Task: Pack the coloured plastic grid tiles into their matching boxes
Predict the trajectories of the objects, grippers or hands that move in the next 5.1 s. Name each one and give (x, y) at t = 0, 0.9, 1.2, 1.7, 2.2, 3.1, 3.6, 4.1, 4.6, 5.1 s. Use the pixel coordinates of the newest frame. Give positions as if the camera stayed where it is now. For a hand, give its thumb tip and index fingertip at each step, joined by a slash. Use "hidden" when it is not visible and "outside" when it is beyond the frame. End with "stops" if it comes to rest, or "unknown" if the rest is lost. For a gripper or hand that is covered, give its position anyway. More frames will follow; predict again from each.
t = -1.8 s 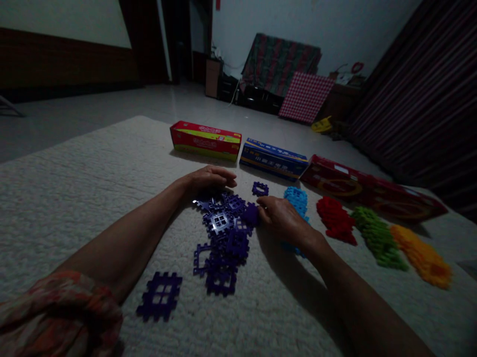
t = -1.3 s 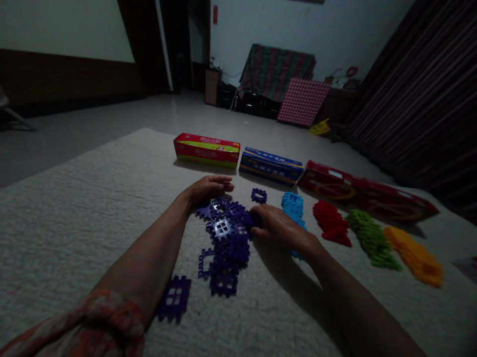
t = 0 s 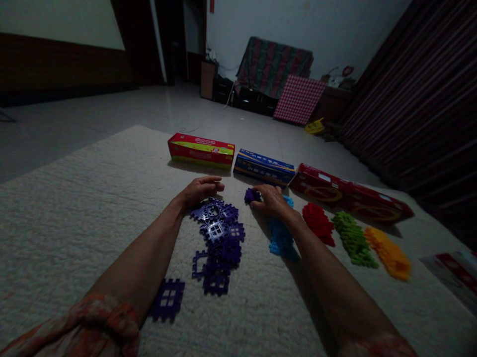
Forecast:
purple square tile: hidden hidden hidden (227, 216) (230, 213) (248, 218) (252, 195) (249, 202) (251, 197) (251, 197)
right hand: (253, 202)/(252, 191) (250, 205)/(247, 190) (240, 213)/(230, 199) (233, 225)/(223, 218) (237, 211)/(230, 212) (252, 226)/(248, 216) (254, 201)/(249, 193) (245, 206)/(240, 200) (230, 225)/(224, 213) (230, 226)/(226, 211)

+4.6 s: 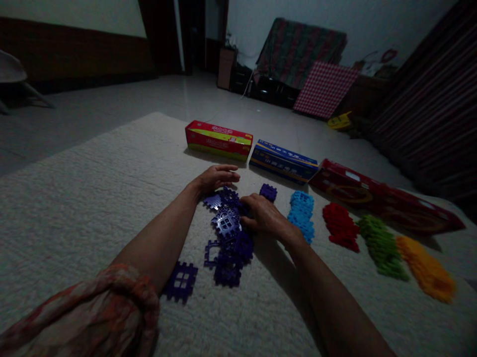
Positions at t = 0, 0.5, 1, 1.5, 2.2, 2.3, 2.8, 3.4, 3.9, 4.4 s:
purple solid tile: (244, 207) (246, 207) (250, 200) (261, 216) (271, 188) stops
purple open frame tile: hidden hidden hidden (227, 196) (227, 196) (227, 196) (227, 196) (227, 197) (246, 196) (256, 205)
right hand: (244, 217)/(238, 204) (244, 218)/(241, 203) (259, 204)/(251, 192) (270, 227)/(261, 210) (275, 197)/(270, 183) (275, 195)/(270, 182) (272, 196)/(269, 180) (236, 206)/(225, 201) (254, 195)/(246, 193) (259, 213)/(260, 205)

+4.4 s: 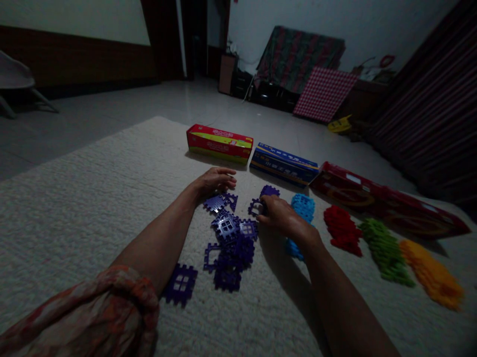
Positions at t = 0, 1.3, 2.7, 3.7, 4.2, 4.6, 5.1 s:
purple open frame tile: (256, 207) (271, 191) stops
purple window tile: (180, 284) (180, 284) (182, 277) (227, 232) (222, 215) stops
pile of purple grid tiles: (230, 239) (230, 239) (225, 236) (228, 230) (226, 230) (223, 231) (219, 233)
left hand: (233, 179)/(235, 174) (233, 180)/(236, 174) (189, 282)/(199, 249) (218, 245)/(228, 230) (237, 201)/(239, 197) (232, 198)/(234, 195) (226, 189)/(229, 183)
right hand: (259, 216)/(260, 208) (275, 197)/(272, 184) (214, 281)/(234, 228) (219, 278)/(238, 232) (221, 282)/(236, 224) (226, 268)/(230, 230) (243, 253)/(246, 247)

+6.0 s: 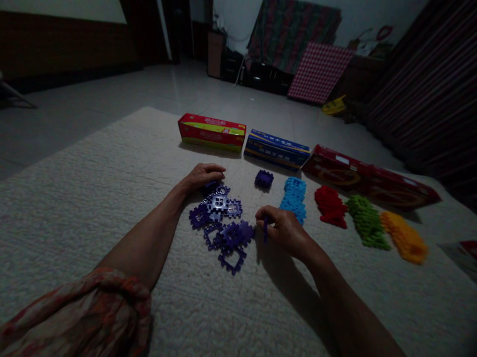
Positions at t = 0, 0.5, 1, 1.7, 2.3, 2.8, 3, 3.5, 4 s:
purple window tile: (219, 202) (219, 202) (219, 202) (219, 202) (219, 202) (219, 202) (219, 202) (239, 201) (248, 209)
purple grid tile: (265, 230) (254, 224) (247, 224) (250, 221) (263, 174) stops
right hand: (263, 222)/(257, 221) (264, 221)/(257, 209) (257, 237)/(243, 227) (259, 232)/(252, 223) (268, 182)/(263, 172) (250, 204)/(244, 197) (235, 214)/(234, 204) (245, 203)/(241, 196) (254, 219)/(249, 209)

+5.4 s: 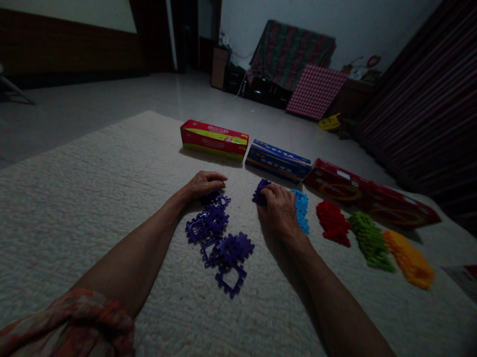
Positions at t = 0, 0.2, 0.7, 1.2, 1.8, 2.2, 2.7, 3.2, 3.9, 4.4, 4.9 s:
purple window tile: (215, 219) (215, 219) (218, 219) (236, 209) (238, 218) (242, 216) (257, 197) (259, 199) stops
purple square tile: (242, 245) (242, 245) (242, 245) (242, 245) (242, 245) (242, 245) (242, 245) (242, 245) (243, 244) (245, 231) (255, 215)
right hand: (262, 204)/(259, 194) (262, 205)/(257, 194) (226, 220)/(224, 216) (243, 209)/(244, 204) (247, 226)/(234, 215) (246, 228)/(240, 208) (257, 205)/(259, 188) (260, 207)/(257, 190) (255, 254)/(234, 238) (251, 241)/(247, 232) (266, 214)/(256, 213)

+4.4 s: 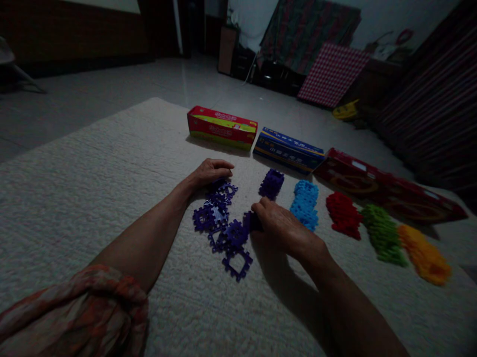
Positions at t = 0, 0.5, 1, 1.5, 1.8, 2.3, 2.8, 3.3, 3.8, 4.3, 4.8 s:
purple square tile: (252, 220) (262, 205) (268, 192) (269, 189) (269, 189) (269, 189) (269, 189) (269, 189) hidden hidden hidden
purple grid tile: (236, 233) (236, 233) (236, 233) (236, 233) (233, 235) (235, 232) (238, 231) (260, 214) (268, 192) stops
left hand: (231, 174)/(234, 169) (231, 174)/(234, 170) (231, 174)/(234, 170) (230, 173)/(234, 168) (230, 173)/(233, 167) (230, 173)/(233, 168) (231, 173)/(233, 168) (233, 174)/(234, 168) (232, 170)/(232, 166) (228, 168)/(231, 164) (229, 164)/(231, 161)
right hand: (258, 230)/(254, 221) (274, 204)/(264, 203) (278, 193)/(269, 189) (265, 202)/(259, 197) (240, 229)/(236, 225) (233, 235)/(244, 233) (241, 228)/(242, 225) (269, 211)/(264, 211) (275, 195)/(270, 192) (271, 192)/(267, 185) (238, 204)/(234, 190)

